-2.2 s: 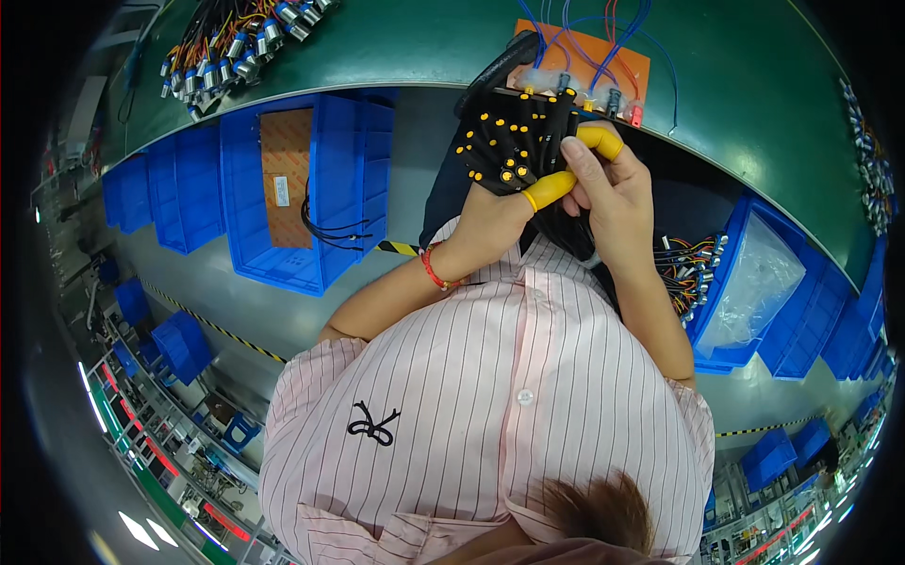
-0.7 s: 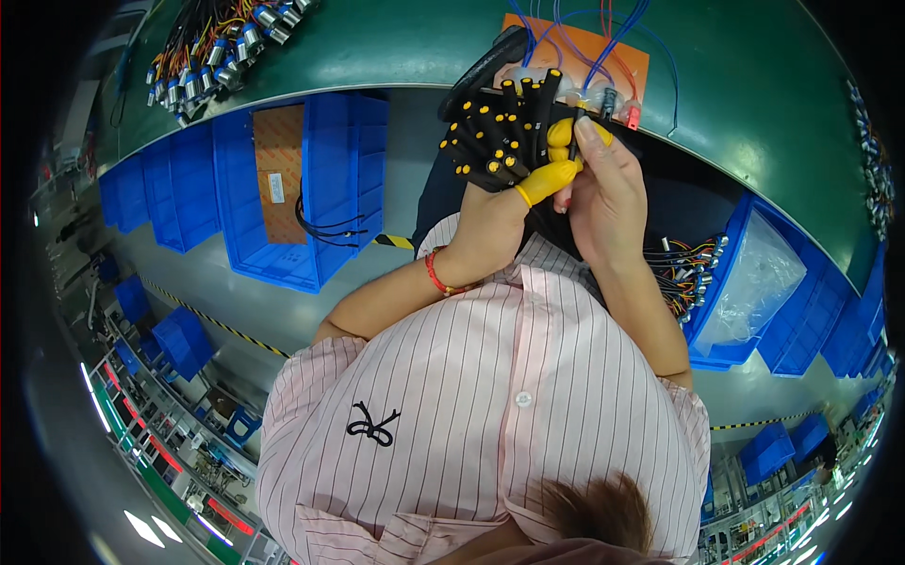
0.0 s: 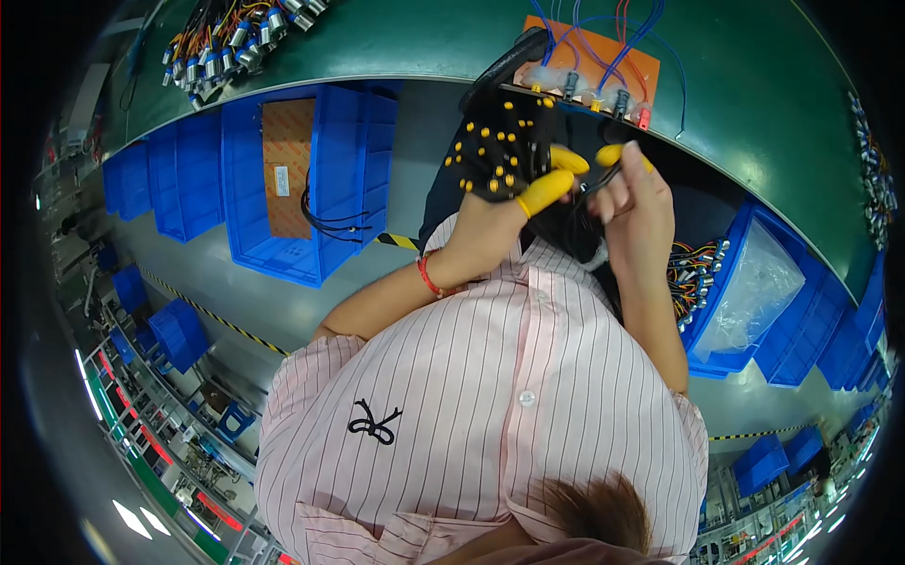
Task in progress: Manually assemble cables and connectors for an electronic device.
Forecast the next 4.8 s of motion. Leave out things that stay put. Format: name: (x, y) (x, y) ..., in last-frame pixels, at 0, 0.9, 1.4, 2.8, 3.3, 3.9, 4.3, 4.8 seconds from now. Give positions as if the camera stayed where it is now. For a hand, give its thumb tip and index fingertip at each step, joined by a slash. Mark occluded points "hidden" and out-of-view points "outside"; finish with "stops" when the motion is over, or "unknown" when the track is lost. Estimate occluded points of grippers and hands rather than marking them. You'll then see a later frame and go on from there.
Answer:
bundle of black cables with yellow-tipped connectors: (512, 167) (519, 161) (507, 171) (526, 172) (518, 164) (517, 161) (529, 152) (528, 141)
left hand: (556, 180)/(569, 164) (566, 176)/(576, 176) (556, 177)/(564, 174) (576, 197)/(581, 192) (562, 177)/(572, 170) (565, 174)/(574, 167) (571, 171)/(582, 169) (577, 161)/(581, 162)
right hand: (635, 155)/(610, 159) (591, 133)/(570, 134) (604, 140)/(575, 139) (595, 141)/(576, 144) (582, 150)/(571, 135) (596, 140)/(576, 145) (607, 140)/(580, 140) (606, 125)/(576, 132)

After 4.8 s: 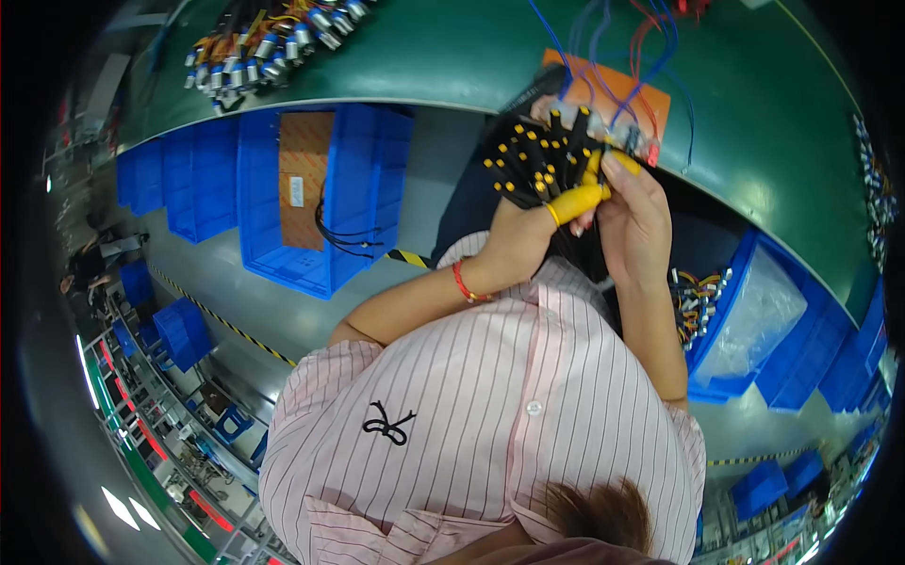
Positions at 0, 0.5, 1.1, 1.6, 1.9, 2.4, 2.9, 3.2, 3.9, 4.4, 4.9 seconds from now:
bundle of black cables with yellow-tipped connectors: (543, 172) (548, 192) (538, 191) (530, 189) (527, 193) (536, 179) (538, 177) (539, 175) (546, 155) (516, 201) (534, 213)
left hand: (589, 193)/(592, 194) (590, 216)/(595, 214) (579, 212)/(590, 210) (566, 204)/(579, 195) (569, 209)/(583, 200) (578, 198)/(591, 192) (584, 200)/(592, 195) (587, 200)/(595, 200) (590, 181)/(593, 193) (559, 207)/(568, 211) (547, 182)/(593, 176)
right hand: (618, 159)/(589, 165) (608, 173)/(593, 187) (582, 183)/(568, 164) (585, 187)/(577, 179) (599, 179)/(592, 177) (596, 173)/(583, 176) (607, 172)/(589, 178) (609, 169)/(586, 176) (606, 151)/(589, 166) (578, 217)/(612, 170) (511, 303)/(516, 259)

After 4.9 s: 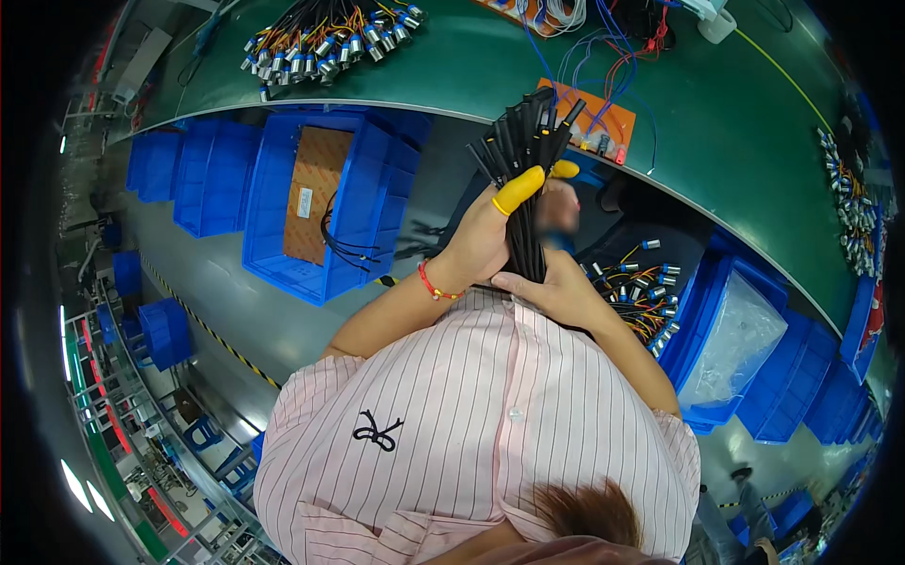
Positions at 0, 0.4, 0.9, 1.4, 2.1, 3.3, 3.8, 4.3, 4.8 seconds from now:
bundle of black cables with yellow-tipped connectors: (523, 205) (529, 197) (523, 190) (530, 190) (523, 187) (526, 189) (531, 189) (534, 174) (522, 185)
left hand: (534, 170)/(571, 174) (542, 195)/(561, 198) (539, 198)/(557, 185) (564, 210)/(570, 208) (550, 209)/(560, 207) (566, 211)/(565, 208) (568, 207)/(570, 203) (567, 186)/(574, 186) (550, 197)/(565, 203)
right hand: (501, 287)/(506, 255) (575, 211)/(565, 194) (594, 166)/(573, 171) (613, 182)/(588, 179) (585, 175)/(569, 180) (583, 170)/(568, 181) (587, 166)/(573, 181) (589, 155)/(569, 172) (627, 177)/(610, 190)

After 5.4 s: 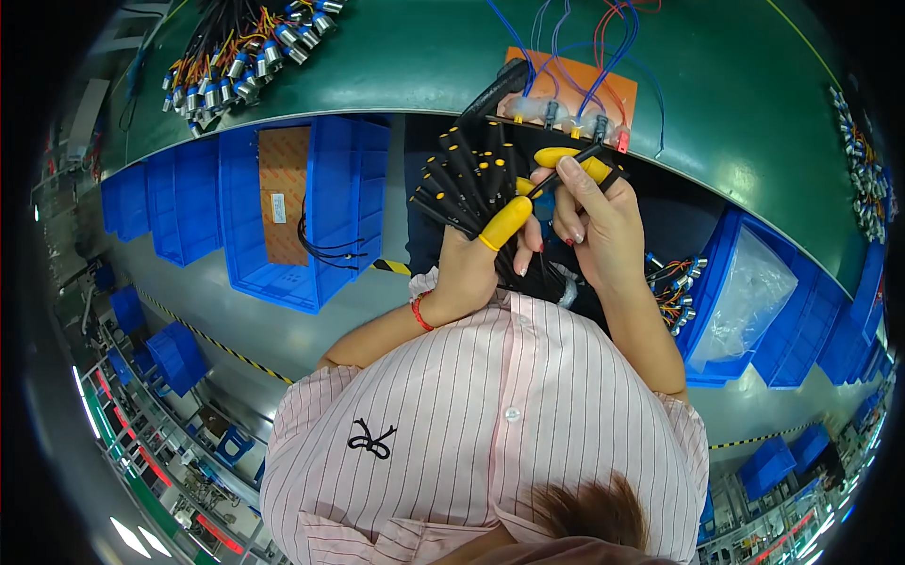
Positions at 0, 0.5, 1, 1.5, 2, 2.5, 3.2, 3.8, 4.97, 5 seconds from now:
bundle of black cables with yellow-tipped connectors: (484, 198) (490, 204) (492, 207) (499, 205) (504, 199) (484, 198) (514, 180) (522, 179) (509, 195) (510, 198)
left hand: (512, 203)/(528, 186) (528, 220)/(535, 210) (531, 226)/(540, 221) (538, 224)/(549, 223) (547, 215)/(561, 213) (521, 210)/(530, 197) (552, 195)/(560, 184) (566, 196)/(572, 187) (550, 201)/(560, 206) (552, 203)/(561, 209)
right hand: (572, 162)/(545, 168) (575, 157)/(553, 181) (572, 159)/(558, 196) (579, 157)/(564, 189) (588, 145)/(580, 188) (575, 187)/(558, 219) (572, 159)/(563, 172) (579, 153)/(567, 163) (580, 160)/(563, 172) (571, 159)/(558, 171)

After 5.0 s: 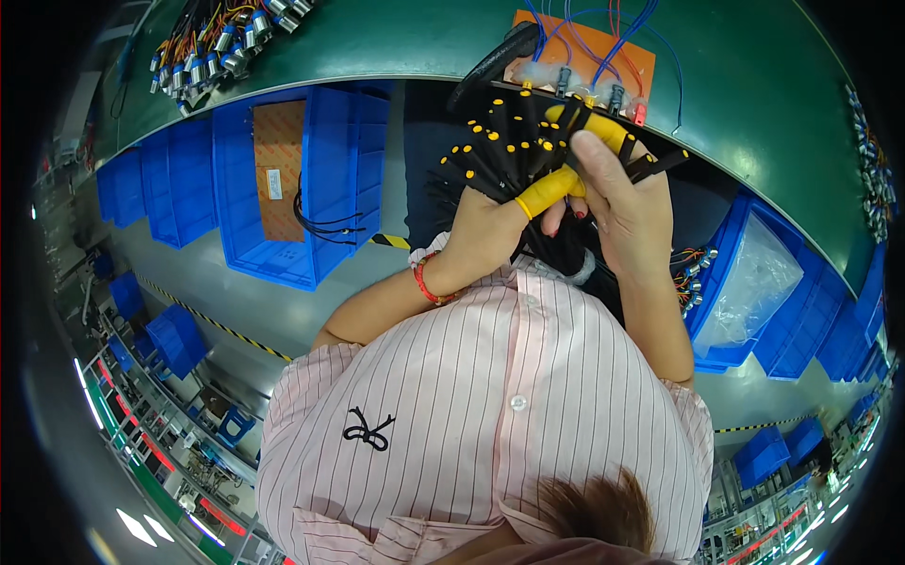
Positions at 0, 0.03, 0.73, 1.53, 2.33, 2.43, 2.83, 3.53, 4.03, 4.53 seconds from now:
bundle of black cables with yellow-tipped connectors: (518, 167) (518, 170) (518, 167) (516, 151) (511, 161) (513, 160) (518, 145) (525, 139) (526, 132) (514, 169)
left hand: (562, 175)/(572, 181) (564, 177)/(573, 184) (565, 176)/(578, 179) (560, 158)/(576, 147) (560, 175)/(572, 172) (558, 171)/(568, 174) (566, 158)/(574, 161) (572, 150)/(586, 149) (569, 141)/(587, 139) (560, 180)/(567, 186)
right hand: (596, 132)/(577, 144) (587, 131)/(571, 142) (596, 129)/(597, 161) (595, 111)/(587, 149) (601, 146)/(584, 149) (589, 141)/(571, 147) (587, 134)/(576, 142) (598, 121)/(582, 134) (591, 112)/(570, 130) (623, 138)/(597, 155)

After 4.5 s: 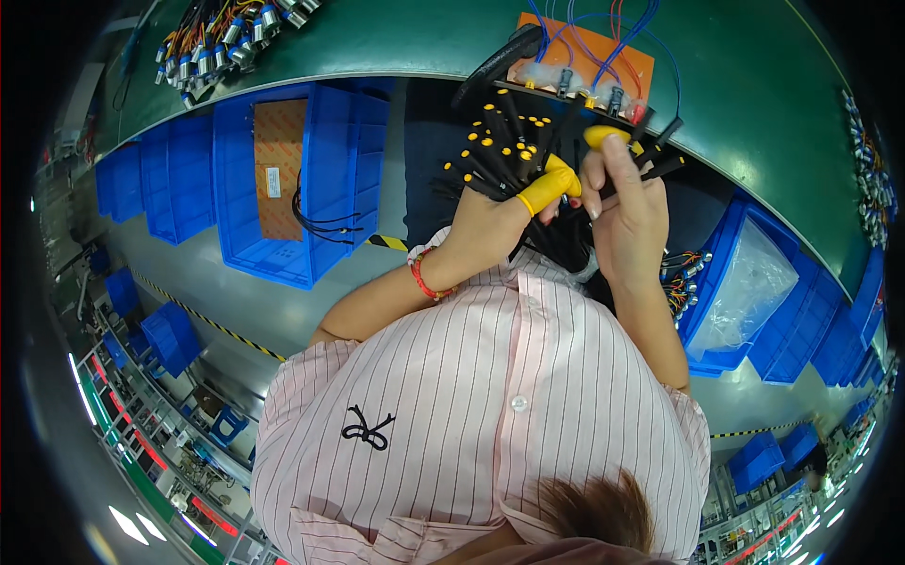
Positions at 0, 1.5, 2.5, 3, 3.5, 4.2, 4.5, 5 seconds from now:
bundle of black cables with yellow-tipped connectors: (515, 167) (520, 164) (523, 148) (508, 192) (513, 163) (514, 153) (515, 154) (520, 143)
left hand: (560, 179)/(566, 185) (566, 177)/(574, 184) (568, 162)/(574, 172) (557, 209)/(552, 225) (556, 175)/(579, 173) (558, 158)/(571, 157) (570, 163)/(582, 167) (573, 156)/(584, 157)
right hand: (621, 138)/(596, 154) (593, 141)/(580, 145) (594, 126)/(582, 147) (596, 162)/(583, 192) (596, 161)/(600, 169) (589, 133)/(563, 144) (598, 134)/(570, 149) (600, 125)/(573, 144)

